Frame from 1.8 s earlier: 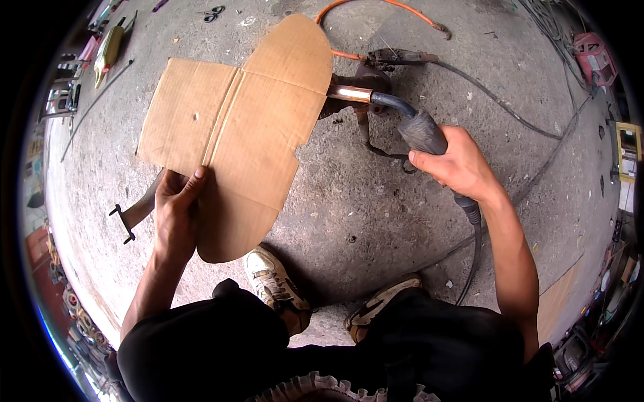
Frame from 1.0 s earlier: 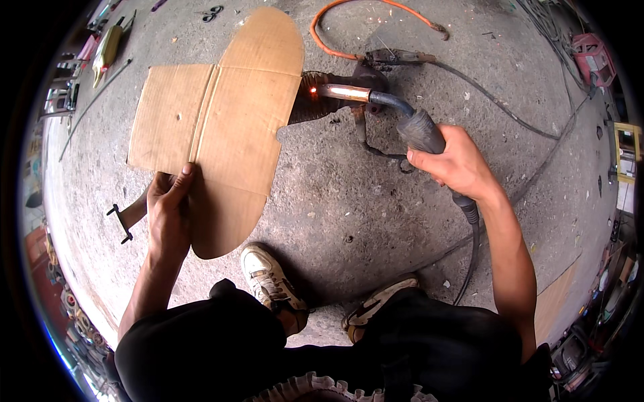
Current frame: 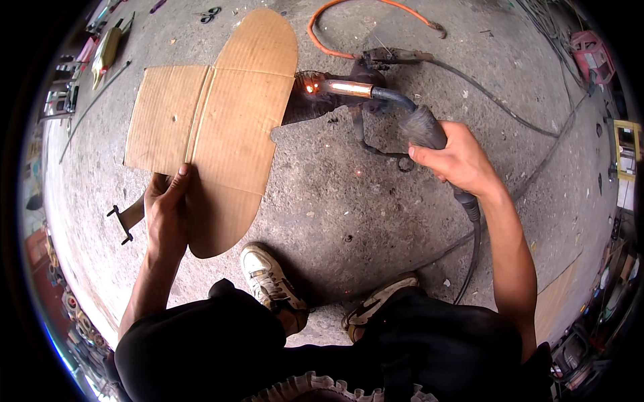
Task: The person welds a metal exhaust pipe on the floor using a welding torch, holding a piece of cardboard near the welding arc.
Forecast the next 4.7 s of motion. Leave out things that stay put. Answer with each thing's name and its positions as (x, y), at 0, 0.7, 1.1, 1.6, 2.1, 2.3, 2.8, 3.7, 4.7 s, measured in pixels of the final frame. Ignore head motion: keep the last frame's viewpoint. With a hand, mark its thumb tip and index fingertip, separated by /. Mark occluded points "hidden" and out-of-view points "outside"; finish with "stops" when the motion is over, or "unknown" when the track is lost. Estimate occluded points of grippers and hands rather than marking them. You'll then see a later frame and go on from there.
brown cardboard piece: (216, 130) (203, 129) (206, 130) (224, 130) (230, 133) (214, 130) stops
left hand: (181, 167)/(185, 164) (170, 170)/(174, 174) (173, 167)/(174, 175) (187, 165)/(187, 174) (190, 169)/(193, 165) (180, 167)/(184, 163) (182, 166)/(182, 176) (179, 168)/(181, 171) (181, 168)/(183, 169)

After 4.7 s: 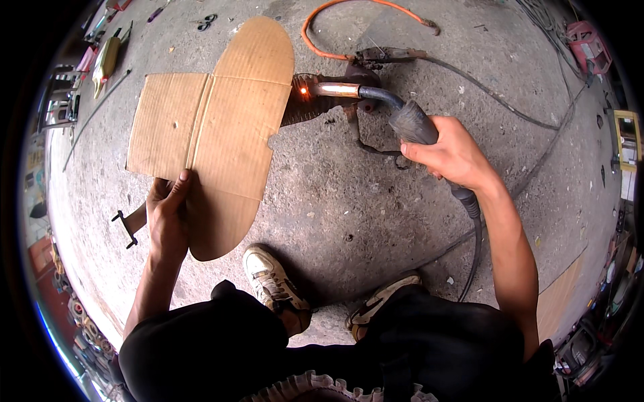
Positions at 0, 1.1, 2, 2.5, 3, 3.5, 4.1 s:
brown cardboard piece: (214, 136) (219, 137) (228, 139) (206, 135) (205, 136) (207, 133) (242, 99)
welding torch: (413, 123) (411, 123) (410, 120) (425, 123) (421, 122) (425, 122) (504, 342)
left hand: (182, 172)/(185, 174) (185, 169)/(187, 177) (191, 172)/(193, 166) (175, 169)/(176, 178) (175, 171)/(178, 178) (176, 175)/(177, 180) (200, 136)/(211, 123)
right hand: (407, 150)/(426, 154) (406, 151)/(424, 155) (404, 148)/(421, 151) (417, 150)/(430, 154) (414, 150)/(431, 153) (415, 150)/(433, 155) (495, 346)/(502, 342)

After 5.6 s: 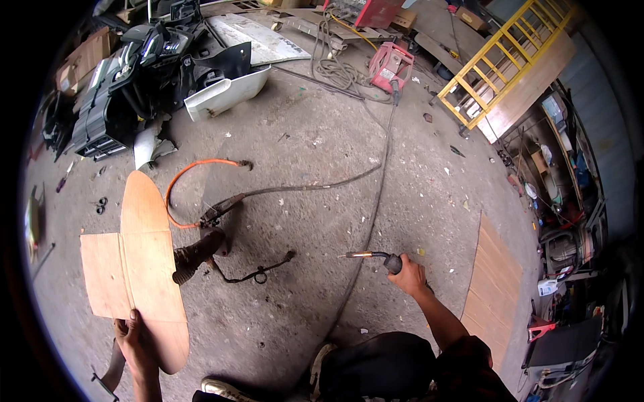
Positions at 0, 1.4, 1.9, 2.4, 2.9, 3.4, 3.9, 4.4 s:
brown cardboard piece: (139, 271) (114, 286) (124, 290) (130, 287) (116, 288) (107, 280) (134, 294) (153, 294)
welding torch: (393, 263) (323, 248) (262, 224) (253, 221) (261, 230) (251, 253) (247, 258) (246, 259)
left hand: (130, 312)/(128, 298) (109, 321)/(116, 328) (117, 324)/(122, 320) (123, 321)/(127, 317) (111, 318)/(120, 320) (98, 320)/(99, 315) (121, 320)/(127, 322) (138, 317)/(140, 317)
right hand: (391, 272)/(401, 259) (317, 266)/(318, 263) (266, 239)/(271, 239) (261, 239)/(269, 241) (259, 250)/(270, 249) (251, 272)/(262, 264) (247, 277)/(257, 269) (246, 277)/(257, 269)

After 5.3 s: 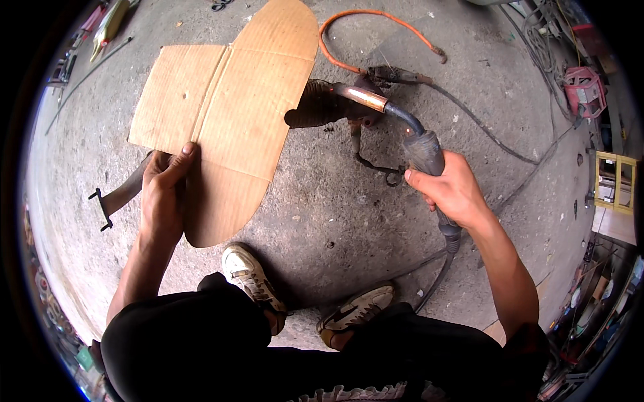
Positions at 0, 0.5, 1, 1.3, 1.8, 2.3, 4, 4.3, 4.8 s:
brown cardboard piece: (223, 116) (220, 119) (221, 118) (221, 122) (218, 123) (245, 226) (275, 213) stops
welding torch: (424, 153) (422, 154) (453, 126) (449, 124) (448, 140) (484, 165) (489, 155) stops
rusty exhaust pipe with braided flex section: (304, 107) (304, 107) (304, 107) (304, 107) (304, 107) (304, 107) (290, 97) (289, 98) (284, 98)
metal ground clamp: (395, 75) (395, 75) (395, 75) (395, 75) (395, 75) (395, 75) (406, 74) stops
left hand: (188, 142)/(189, 150) (189, 142)/(191, 151) (185, 149)/(190, 148) (183, 151)/(190, 150) (181, 151)/(187, 154) (208, 224)/(213, 208) (202, 154)/(209, 110) (203, 154)/(210, 110) (201, 158)/(209, 111)
right hand: (409, 176)/(418, 178) (406, 176)/(412, 176) (439, 142)/(449, 135) (441, 141)/(453, 133) (440, 155)/(450, 151) (480, 175)/(485, 173) (411, 98)/(416, 76) (422, 104)/(416, 71) (426, 97)/(422, 82)

